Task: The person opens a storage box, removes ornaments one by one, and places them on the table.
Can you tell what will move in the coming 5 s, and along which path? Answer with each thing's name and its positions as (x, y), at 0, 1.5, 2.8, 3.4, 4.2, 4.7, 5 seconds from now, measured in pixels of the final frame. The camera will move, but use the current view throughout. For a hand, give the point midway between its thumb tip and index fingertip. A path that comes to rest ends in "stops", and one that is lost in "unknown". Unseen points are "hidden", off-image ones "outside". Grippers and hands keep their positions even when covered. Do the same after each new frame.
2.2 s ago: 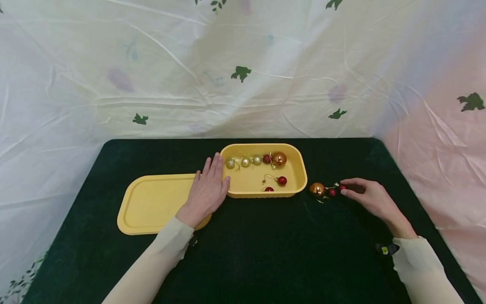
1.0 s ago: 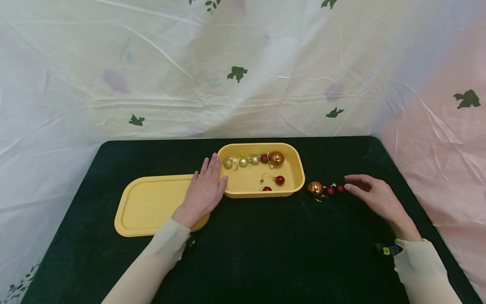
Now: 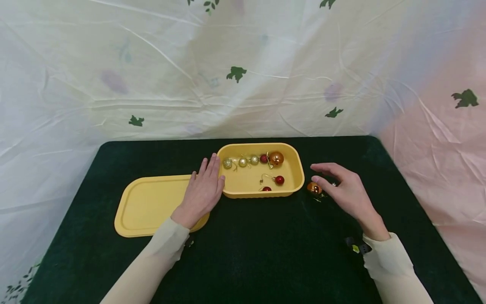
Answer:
small glittery gold ball ornament: (228, 163) (228, 163) (228, 166) (235, 171) (242, 171) (244, 171) (249, 170)
right hand: (313, 172) (244, 167) (227, 167) (233, 172) (240, 172) (241, 172) (246, 170)

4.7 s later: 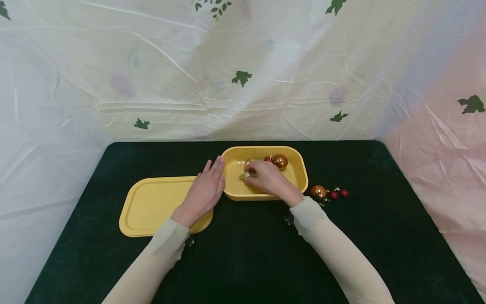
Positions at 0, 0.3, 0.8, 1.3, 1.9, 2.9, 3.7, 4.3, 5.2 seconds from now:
small glittery gold ball ornament: (248, 174) (253, 174) (265, 174) (285, 174) (318, 179) (359, 182) (356, 187) (354, 189) (353, 191)
right hand: (245, 175) (250, 173) (264, 174) (285, 175) (318, 177) (360, 181) (356, 185) (354, 187) (358, 184)

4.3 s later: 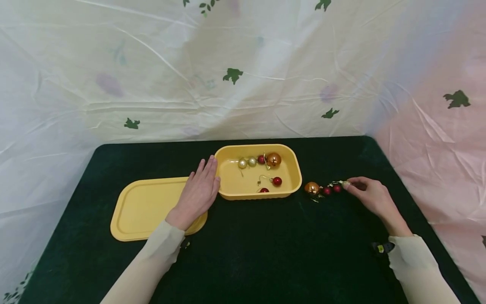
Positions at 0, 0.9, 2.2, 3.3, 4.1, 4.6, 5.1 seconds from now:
right hand: (346, 182) (351, 180) (304, 168) (269, 158) (265, 166) stops

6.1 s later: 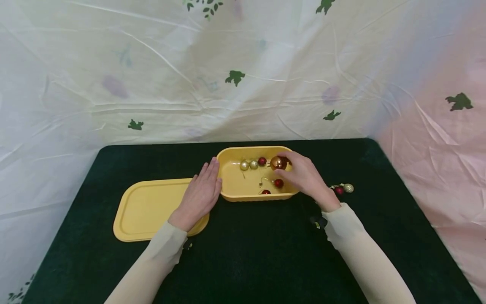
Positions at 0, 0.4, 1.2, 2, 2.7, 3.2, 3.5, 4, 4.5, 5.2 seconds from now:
large shiny copper ball ornament: (278, 163) (289, 161) (315, 159) (348, 164) (367, 173) (366, 178) (365, 181) (362, 184) stops
right hand: (276, 163) (289, 160) (317, 157) (349, 162) (369, 171) (367, 175) (364, 178) (363, 181) (363, 179) (359, 166)

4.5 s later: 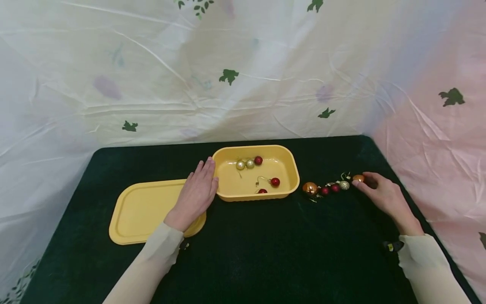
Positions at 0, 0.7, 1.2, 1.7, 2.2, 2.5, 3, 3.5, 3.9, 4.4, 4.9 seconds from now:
right hand: (360, 177) (355, 162) (319, 159) (282, 159) (260, 162) (253, 161) (247, 162) (246, 164) (246, 168) (247, 167) (257, 166)

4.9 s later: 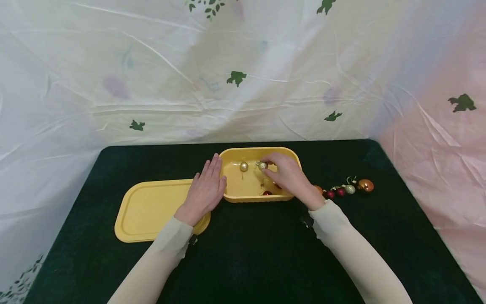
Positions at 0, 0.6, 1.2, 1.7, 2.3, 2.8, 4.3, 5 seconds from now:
small glittery gold ball ornament: (263, 166) (278, 169) (302, 177) (315, 193) (323, 204) (323, 210) (322, 213) hidden
right hand: (262, 167) (278, 170) (302, 177) (316, 192) (324, 204) (324, 210) (310, 192) (271, 173)

